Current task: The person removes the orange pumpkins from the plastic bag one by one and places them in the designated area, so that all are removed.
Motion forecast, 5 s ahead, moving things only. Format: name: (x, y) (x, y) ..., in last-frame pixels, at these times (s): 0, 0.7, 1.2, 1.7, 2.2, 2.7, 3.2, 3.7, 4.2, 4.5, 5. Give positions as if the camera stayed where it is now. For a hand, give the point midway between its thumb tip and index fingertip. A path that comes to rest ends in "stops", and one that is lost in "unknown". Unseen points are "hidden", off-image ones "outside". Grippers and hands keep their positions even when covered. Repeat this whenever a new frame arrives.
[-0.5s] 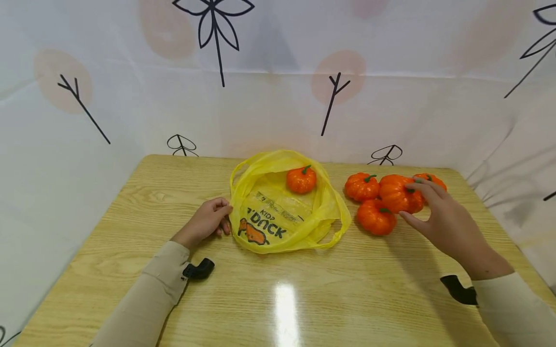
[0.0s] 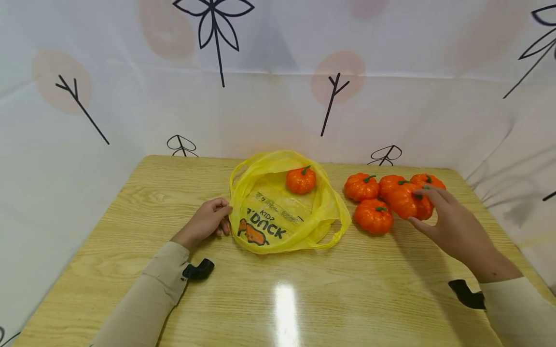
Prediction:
small orange pumpkin: (407, 200) (412, 210) (412, 213) (408, 212) stops
right hand: (422, 207) (422, 215) (421, 217) (417, 215) (416, 214) (414, 213) (413, 201) (383, 195) (355, 188) (339, 185) (319, 181)

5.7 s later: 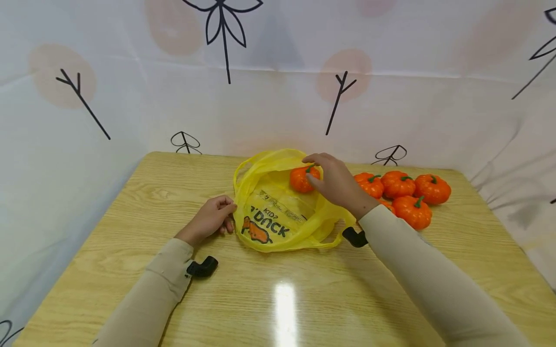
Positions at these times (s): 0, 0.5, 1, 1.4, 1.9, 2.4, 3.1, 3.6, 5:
small orange pumpkin: (304, 179) (304, 179) (305, 180) (304, 180) (300, 183) (298, 186) (296, 188) (298, 189) (315, 194)
right hand: (312, 170) (314, 172) (314, 175) (313, 178) (309, 182) (305, 189) (303, 192) (306, 194) (323, 200)

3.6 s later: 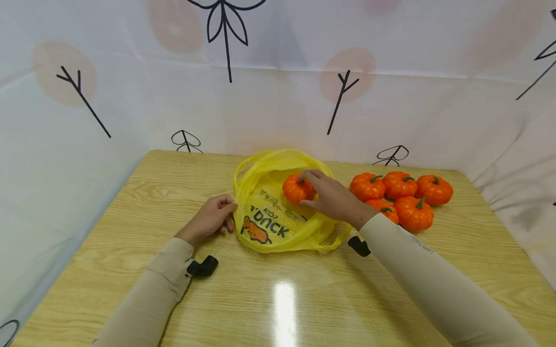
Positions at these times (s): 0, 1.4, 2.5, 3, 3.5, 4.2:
small orange pumpkin: (299, 189) (317, 195) (349, 213) (358, 228) (365, 241) (374, 248)
right hand: (307, 194) (325, 200) (360, 220) (367, 237) (376, 250) (384, 255)

